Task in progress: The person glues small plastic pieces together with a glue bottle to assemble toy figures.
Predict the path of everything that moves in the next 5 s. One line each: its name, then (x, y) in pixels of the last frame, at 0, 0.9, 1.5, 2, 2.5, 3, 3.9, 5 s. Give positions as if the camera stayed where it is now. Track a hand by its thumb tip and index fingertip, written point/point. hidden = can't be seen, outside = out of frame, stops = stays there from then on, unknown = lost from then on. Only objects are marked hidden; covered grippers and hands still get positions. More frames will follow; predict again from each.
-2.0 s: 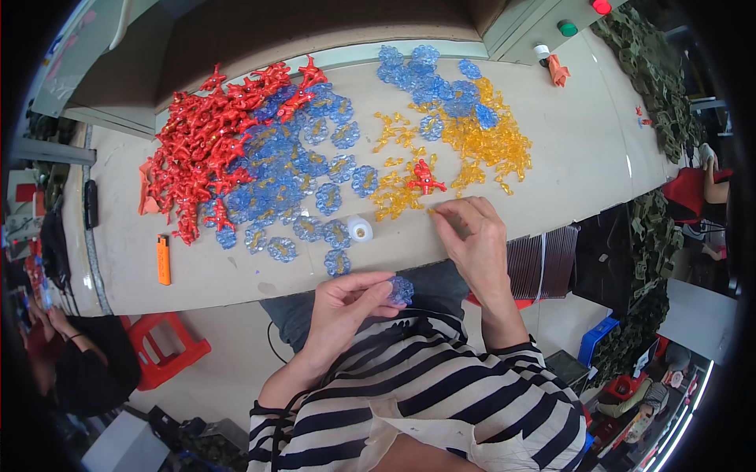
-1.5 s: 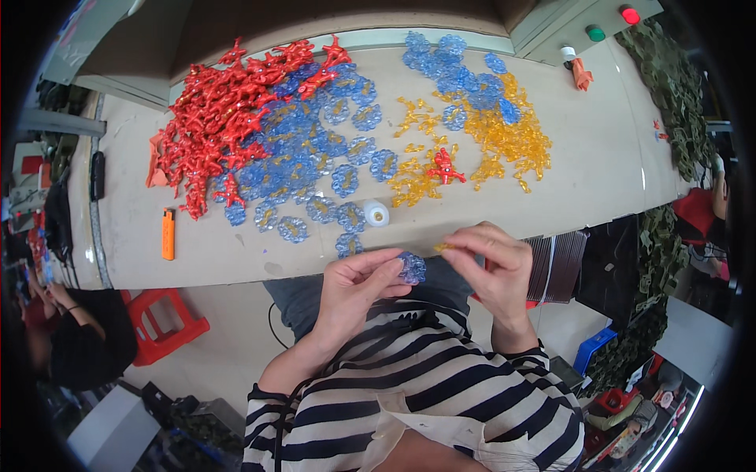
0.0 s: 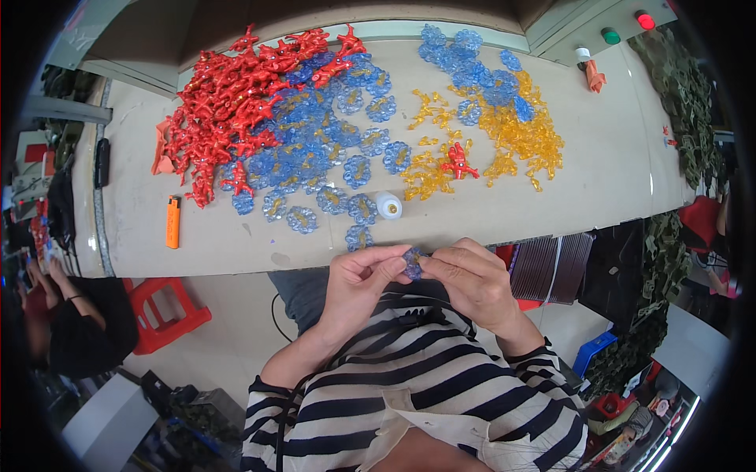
white glue bottle: (389, 206) (390, 206) (496, 215) (497, 204) (508, 206) (443, 233) (445, 263) (391, 213)
blue plastic disc: (413, 263) (332, 229) stops
blue plastic disc: hidden hidden hidden (421, 58) (425, 151) (399, 238) (384, 233) (386, 276)
left hand: (400, 261)/(409, 245) (320, 231)/(318, 216) (464, 117)/(459, 95) (426, 63)/(417, 45) (425, 157)/(426, 133) (385, 259)/(385, 228) (367, 237)/(369, 213) (371, 274)/(376, 255)
right hand: (437, 277)/(429, 259) (390, 227)/(401, 186) (481, 223)/(496, 194) (480, 210)/(494, 182) (484, 210)/(496, 181) (414, 239)/(428, 205) (426, 270)/(438, 236) (404, 231)/(409, 206)

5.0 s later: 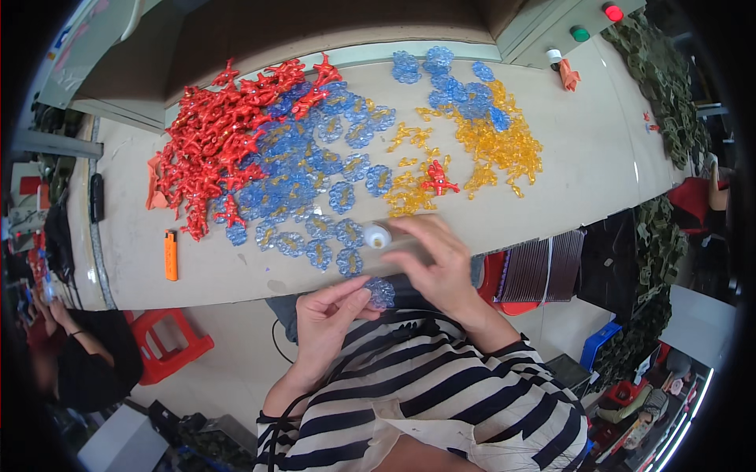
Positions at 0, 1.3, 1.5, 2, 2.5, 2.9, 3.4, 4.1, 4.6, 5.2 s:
white glue bottle: (376, 237) (376, 237) (376, 237) (376, 237) (376, 237) (376, 237) (379, 235) (458, 225) (477, 203) (435, 256)
blue plastic disc: (379, 294) (396, 274) (397, 274) (398, 278) (395, 278) (385, 274) hidden hidden hidden hidden
blue plastic disc: hidden hidden hidden hidden hidden hidden hidden (414, 63) (409, 169) (401, 275)
blue plastic disc: hidden hidden hidden hidden hidden hidden hidden hidden (388, 149) (363, 288)
right hand: (392, 249)/(394, 226) (423, 284)/(410, 269) (426, 285)/(408, 270) (426, 290)/(411, 271) unknown

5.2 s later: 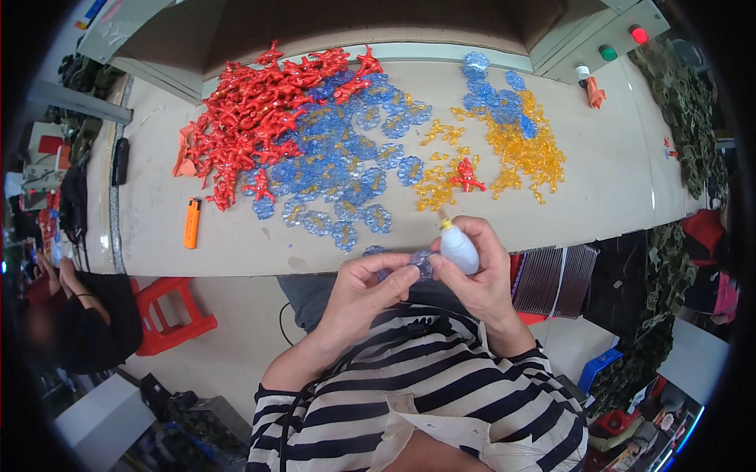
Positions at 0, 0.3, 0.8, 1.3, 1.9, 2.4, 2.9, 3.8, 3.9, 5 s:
white glue bottle: (458, 248) (465, 261) (473, 252) (463, 278) (458, 274) (471, 266) (417, 228) stops
blue plastic disc: (423, 264) (424, 261) (406, 240) (399, 257) (400, 257) (398, 258) (407, 277) (414, 269) stops
blue plastic disc: (384, 274) (382, 278) (368, 253) (359, 268) (359, 269) (356, 267) (369, 283) (374, 277) stops
left hand: (411, 276)/(415, 258) (415, 278)/(415, 261) (392, 247)/(394, 236) (389, 260)/(388, 242) (389, 261)/(389, 244) (385, 262)/(386, 245) (397, 280)/(398, 263) (405, 271)/(406, 256) stops
right hand: (432, 259)/(444, 231) (444, 265)/(460, 236) (450, 259)/(463, 231) (443, 289)/(455, 255) (441, 284)/(451, 253) (450, 276)/(461, 245) (425, 243)/(432, 220) (435, 279)/(437, 265) (433, 280)/(435, 266) (429, 279)/(425, 263)

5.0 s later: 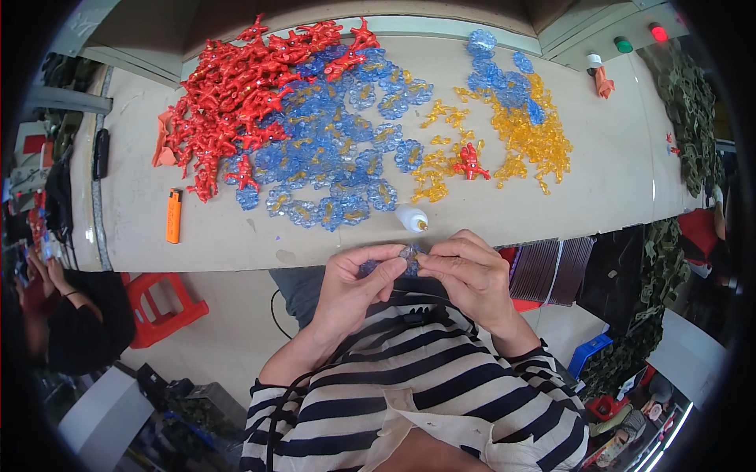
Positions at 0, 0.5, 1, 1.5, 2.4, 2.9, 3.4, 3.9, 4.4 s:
white glue bottle: (412, 219) (412, 219) (412, 219) (465, 256) (442, 276) (447, 272) (411, 222) stops
blue plastic disc: (409, 261) (400, 255) (383, 230) stops
small yellow plastic piece: (417, 254) (406, 249) (385, 230) stops
blue plastic disc: (369, 268) (358, 265) (334, 250) (365, 260) (380, 254) (379, 252) (387, 264) (398, 269) (404, 267)
small yellow plastic piece: hidden hidden hidden hidden hidden hidden hidden (438, 204) (434, 250)
left hand: (398, 262)/(404, 247) (391, 257)/(395, 245) (362, 249)/(353, 216) (375, 270)/(367, 233) (378, 269)/(366, 239) (376, 266)/(364, 236) (382, 276)/(377, 247) (394, 278)/(391, 250) (396, 273)/(396, 244)
right hand: (427, 272)/(424, 256) (414, 269)/(414, 253) (425, 240)/(438, 210) (444, 267)/(460, 235) (426, 285)/(433, 251) (429, 282)/(437, 251) (418, 237)/(422, 214) (450, 216)/(456, 201) (448, 254)/(448, 239)

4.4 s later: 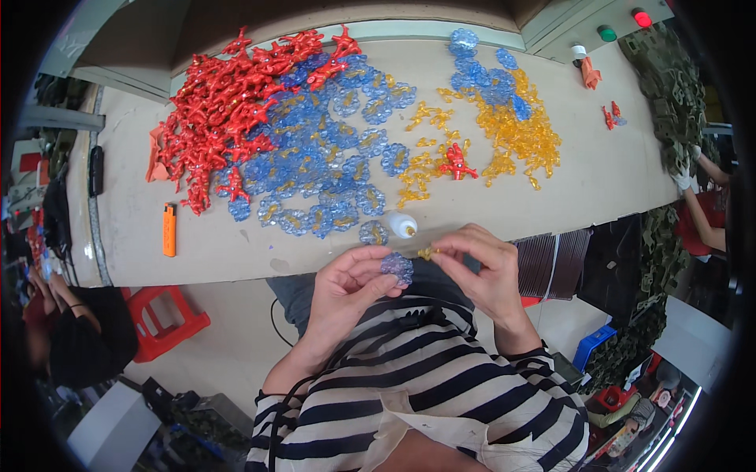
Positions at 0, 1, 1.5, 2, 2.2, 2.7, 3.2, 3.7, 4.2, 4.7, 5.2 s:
white glue bottle: (402, 225) (402, 225) (402, 225) (402, 225) (402, 225) (402, 225) (402, 225) (402, 225) (459, 230) (481, 223) (475, 219)
blue plastic disc: (397, 270) (399, 270) (399, 273) (399, 275) (398, 274) (392, 270) (385, 270) (298, 252) stops
small yellow plastic piece: (425, 253) (409, 265) (407, 267) hidden hidden hidden (394, 273) hidden hidden hidden hidden
blue plastic disc: hidden hidden hidden hidden hidden hidden hidden hidden (464, 41) (424, 30) (386, 60)
blue plastic disc: hidden hidden hidden hidden hidden hidden hidden hidden hidden (437, 30) (441, 65)
left hand: (389, 277)/(387, 248) (393, 280)/(391, 251) (393, 280)/(395, 252) (390, 279)/(394, 259) (387, 278)/(394, 257) (385, 273)/(390, 254) (376, 272)/(383, 254) (281, 244)/(272, 227) (446, 54)/(461, 28) (423, 23)/(437, 18) (406, 42)/(409, 34)
right hand: (440, 255)/(439, 240) (424, 279)/(422, 265) (423, 286)/(412, 270) (420, 288)/(410, 272) (421, 285)/(408, 272) (418, 281)/(405, 264) (403, 285)/(399, 265) (408, 246)/(420, 206) (447, 239)/(459, 218) (469, 230)/(480, 212) (464, 230)/(475, 210)

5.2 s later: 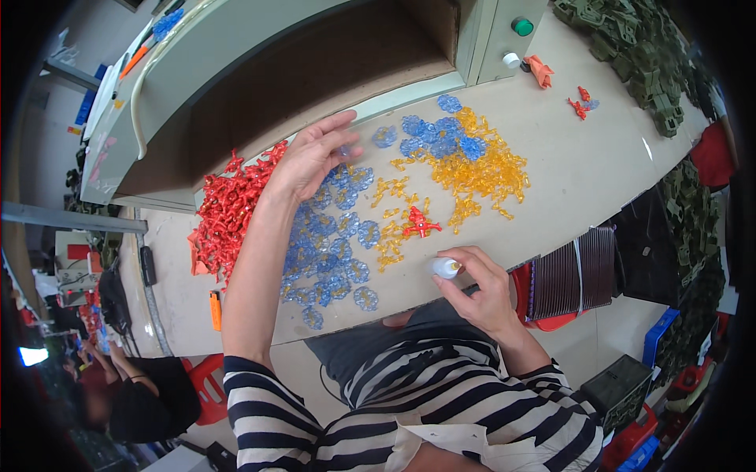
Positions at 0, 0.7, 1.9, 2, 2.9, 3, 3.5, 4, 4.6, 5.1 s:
white glue bottle: (445, 267) (425, 288) (431, 325) (429, 326) (442, 307) (449, 286) (401, 272) stops
blue plastic disc: (344, 150) (378, 301) (380, 311) (380, 310) (382, 308) (385, 313) (395, 322) (401, 315) (407, 305) (406, 312)
small yellow plastic piece: hidden hidden hidden hidden hidden hidden hidden (439, 280) (411, 304) (409, 314)
left hand: (352, 131)/(358, 119) (367, 303)/(334, 254) (374, 317)/(372, 291) (374, 318)/(372, 292) (376, 316)/(377, 292) (378, 319)/(382, 297) (387, 325)/(393, 306) (394, 319)/(399, 299) (404, 316)/(399, 292) (400, 315)/(402, 300)
right hand: (442, 278)/(445, 259) (399, 304)/(410, 282) (422, 335)/(422, 304) (419, 337)/(419, 307) (430, 316)/(433, 285) (434, 301)/(439, 271) (436, 267)/(441, 249) (448, 288)/(449, 283) (421, 309)/(415, 307) (415, 322)/(414, 318)

